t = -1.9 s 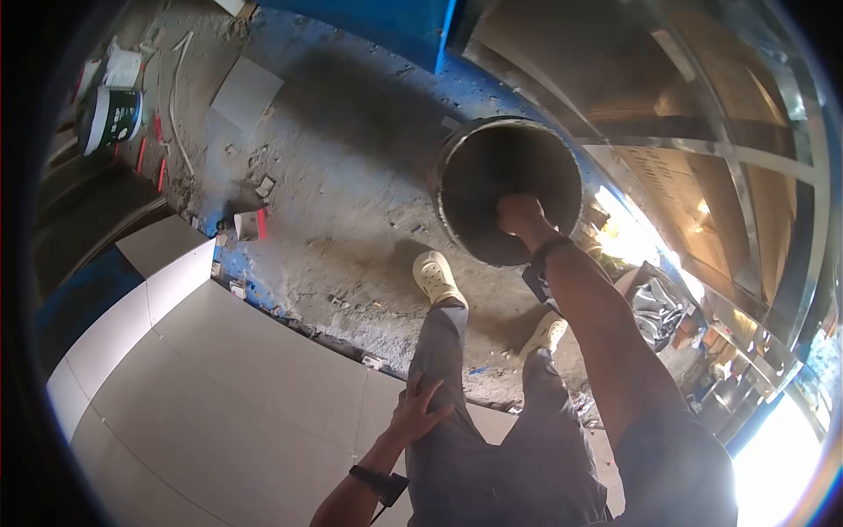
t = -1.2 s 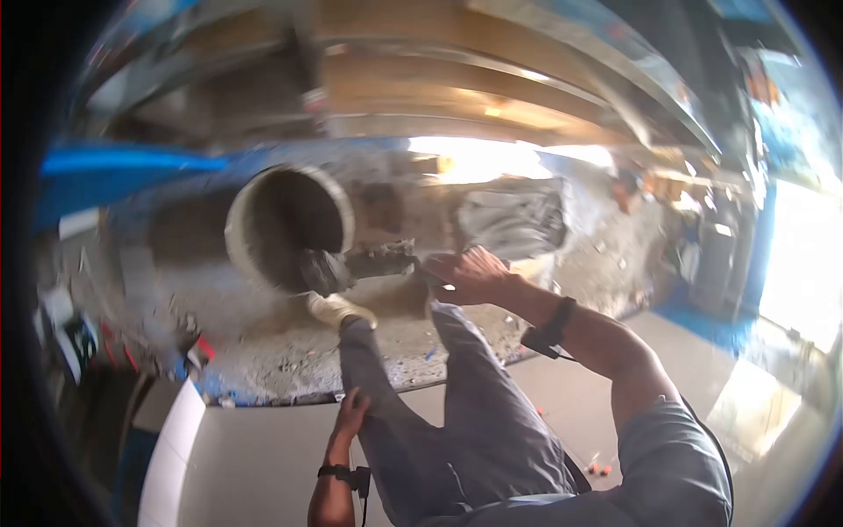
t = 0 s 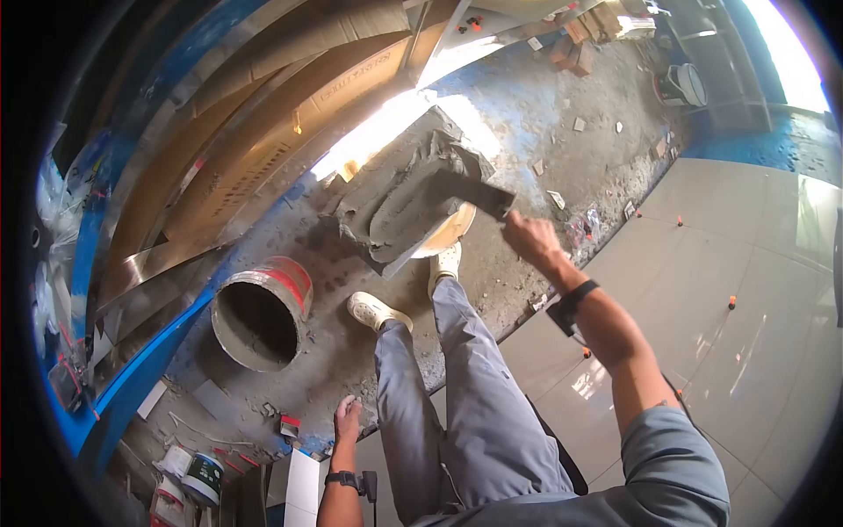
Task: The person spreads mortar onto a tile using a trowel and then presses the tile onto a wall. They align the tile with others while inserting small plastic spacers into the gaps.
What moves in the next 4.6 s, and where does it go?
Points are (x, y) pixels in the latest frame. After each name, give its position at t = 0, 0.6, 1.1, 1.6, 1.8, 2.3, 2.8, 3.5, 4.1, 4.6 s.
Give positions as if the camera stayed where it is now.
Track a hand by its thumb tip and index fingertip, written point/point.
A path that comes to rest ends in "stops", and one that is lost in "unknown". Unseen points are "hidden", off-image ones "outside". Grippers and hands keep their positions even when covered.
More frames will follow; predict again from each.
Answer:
metal trowel with wooden handle: (482, 196) (508, 195) (411, 281) (433, 219) (465, 191) (420, 229) (432, 220) (509, 168) (482, 143) (501, 130)
left hand: (360, 404)/(357, 397) (387, 380)/(384, 372) (381, 392)/(378, 385) (375, 400)/(373, 392) (374, 403)/(371, 394) (377, 394)/(374, 384) (370, 399)/(367, 390) (431, 338)/(426, 332) (440, 330)/(433, 329) (424, 349)/(418, 344)
right hand: (507, 230)/(515, 227) (520, 221)/(529, 223) (440, 295)/(441, 309) (464, 251)/(471, 242) (476, 219)/(482, 220) (428, 252)/(438, 254) (456, 250)/(468, 244) (548, 180)/(547, 177) (517, 150)/(522, 154) (528, 149)/(530, 160)

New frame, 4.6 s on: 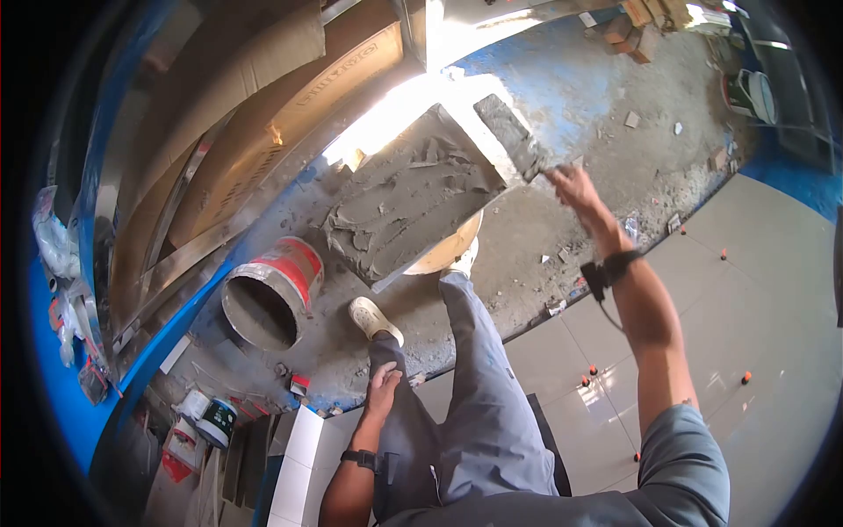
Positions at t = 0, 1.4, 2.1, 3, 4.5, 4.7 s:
metal trowel with wooden handle: (515, 141) (358, 339) (322, 348) (477, 339) (392, 296) (399, 325)
left hand: (398, 373)/(396, 364) (310, 402)/(312, 392) (312, 410)/(314, 401) (331, 286)/(348, 283) (326, 273)/(351, 273) (325, 264)/(358, 270)
right hand: (545, 172)/(549, 183) (354, 382)/(369, 381) (335, 379)/(344, 371) (471, 385)/(477, 388) (419, 328)/(425, 327) (421, 347)/(432, 346)

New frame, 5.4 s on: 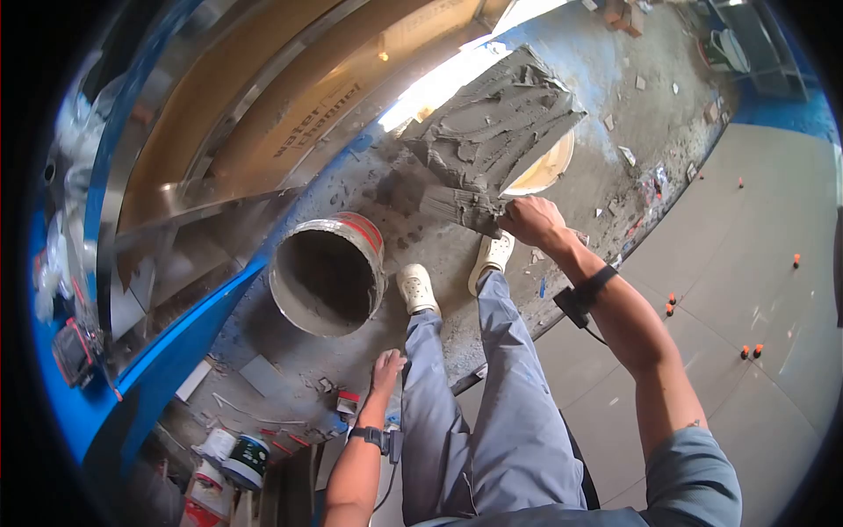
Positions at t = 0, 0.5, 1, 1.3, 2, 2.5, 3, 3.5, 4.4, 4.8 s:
metal trowel with wooden handle: (472, 211) (372, 307) (356, 310) (356, 310) (356, 310) hidden hidden hidden hidden hidden
gray rectangular tile with mortar backing: (497, 125) (497, 125) (497, 125) (497, 125) (491, 152) (331, 494) outside outside (280, 518) (311, 520)
left hand: (396, 349)/(399, 350) (391, 380)/(394, 379) (471, 333)/(465, 323) (453, 237)/(460, 230) (450, 262)/(461, 245) outside outside outside (322, 501)/(318, 500) (330, 493)/(326, 481)
right hand: (506, 224)/(518, 226) (395, 349)/(399, 336) (387, 336)/(392, 331) (537, 58)/(536, 56) (532, 29)/(522, 38) (232, 406)/(259, 385) outside outside outside outside

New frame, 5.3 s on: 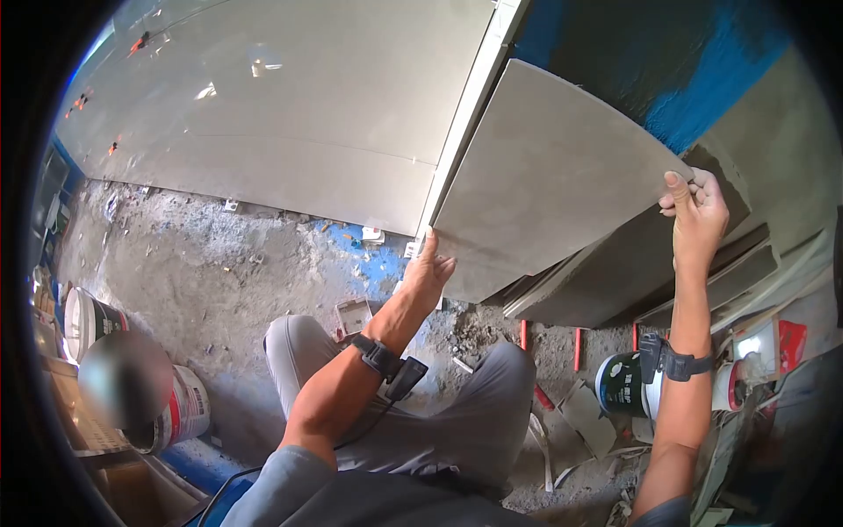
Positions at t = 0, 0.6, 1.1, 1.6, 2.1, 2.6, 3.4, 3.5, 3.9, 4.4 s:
gray rectangular tile with mortar backing: (547, 178) (542, 169) (546, 172) (546, 172) (529, 187) (533, 186) (537, 187) (540, 171) (551, 168) (547, 148)
left hand: (427, 232)/(434, 256) (427, 225)/(432, 248) (430, 225)/(437, 243) (432, 223)/(437, 243) (432, 218)/(433, 244) (430, 220)/(434, 243) (487, 195)/(420, 147) (508, 188)/(445, 129) (512, 182)/(460, 139) (501, 178)/(453, 141)
right hand: (670, 168)/(676, 173) (671, 156)/(676, 165) (670, 153)/(677, 161) (670, 154)/(677, 163) (668, 156)/(675, 164) (667, 158)/(674, 165) (602, 203)/(647, 193) (560, 216)/(610, 201) (520, 215)/(555, 198) (521, 214)/(549, 201)

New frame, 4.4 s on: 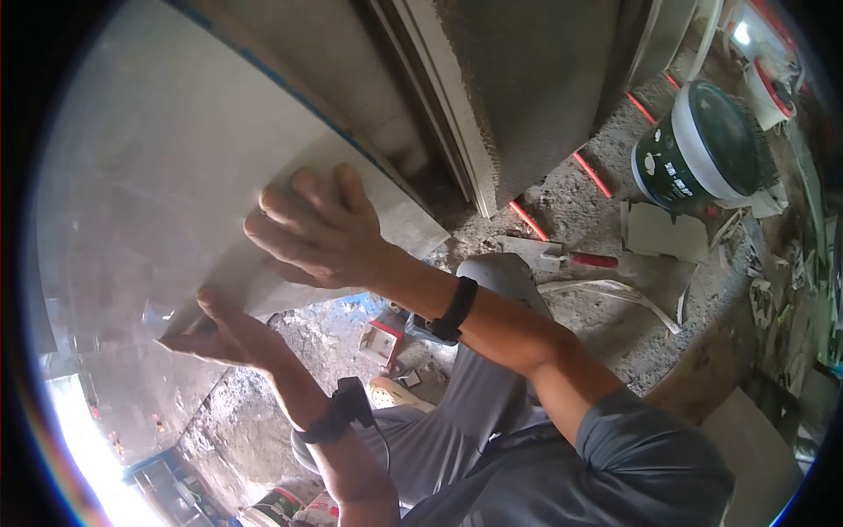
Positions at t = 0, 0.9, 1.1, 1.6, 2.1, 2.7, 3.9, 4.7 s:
gray rectangular tile with mortar backing: (198, 171) (223, 240) (219, 239) (234, 225) (151, 246) (162, 232) (179, 210) (248, 154)
left hand: (202, 281)/(163, 309) (229, 278)/(153, 317) (232, 279)/(152, 318) (233, 284)/(153, 311) (230, 288)/(152, 300) (218, 294)/(141, 318) (217, 282)/(151, 307) (326, 290)/(291, 317)
right hand: (270, 253)/(252, 222) (278, 318)/(309, 314) (283, 327)/(313, 323) (274, 325)/(305, 323) (148, 351)/(203, 351) (128, 396)/(173, 406) (105, 389)/(143, 406) (134, 369)/(167, 379)

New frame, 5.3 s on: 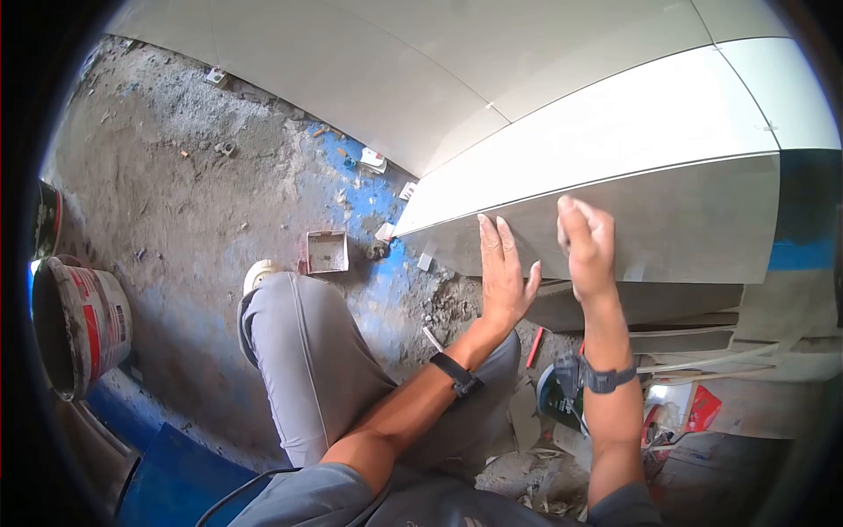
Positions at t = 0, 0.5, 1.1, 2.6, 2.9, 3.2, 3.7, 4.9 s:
gray rectangular tile with mortar backing: (619, 227) (677, 229) (724, 252) (667, 225) (668, 224) (660, 215) (684, 238) (672, 227)
left hand: (534, 262)/(497, 218) (552, 236)/(525, 188) (696, 210)/(745, 145) (700, 203)/(734, 141) (698, 194)/(736, 142) (695, 190)/(726, 129) (689, 215)/(735, 143) (685, 211)/(747, 147)
right hand: (564, 203)/(568, 241) (609, 231)/(608, 266) (729, 260)/(701, 290) (580, 267)/(560, 280) (602, 267)/(582, 283) (626, 277)/(601, 293) (666, 272)/(637, 290) (602, 296)/(615, 294)

